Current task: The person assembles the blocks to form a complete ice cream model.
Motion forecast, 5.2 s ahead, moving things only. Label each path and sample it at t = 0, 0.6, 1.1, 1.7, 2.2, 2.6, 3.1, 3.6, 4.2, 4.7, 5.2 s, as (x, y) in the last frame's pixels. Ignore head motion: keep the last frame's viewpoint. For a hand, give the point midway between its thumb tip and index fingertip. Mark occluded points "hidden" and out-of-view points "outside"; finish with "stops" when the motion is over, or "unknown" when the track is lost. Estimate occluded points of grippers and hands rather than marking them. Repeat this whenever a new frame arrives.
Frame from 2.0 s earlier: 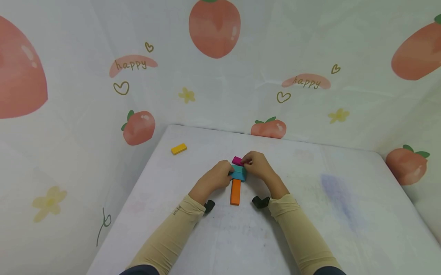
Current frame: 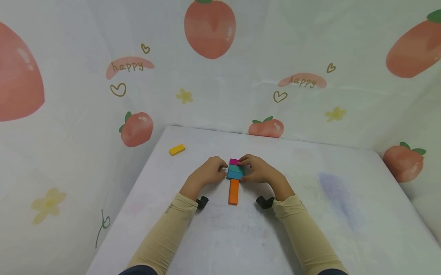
yellow block: (177, 150) (177, 150) (180, 149) (181, 150) (188, 150) (198, 152) (204, 154) (213, 154) (222, 154) (226, 154) (229, 155)
left hand: (225, 172) (198, 157) (174, 151) (172, 154) (180, 154) (189, 156) (196, 156) (205, 157) (214, 157) (218, 157) (221, 158)

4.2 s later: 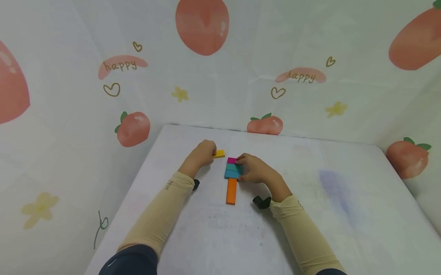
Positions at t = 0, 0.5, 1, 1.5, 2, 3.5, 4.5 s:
yellow block: (219, 154) (223, 153) (226, 154) (229, 154) (232, 155) stops
left hand: (211, 156) (215, 156) (218, 157) (221, 158) (224, 157) (227, 158) (229, 158)

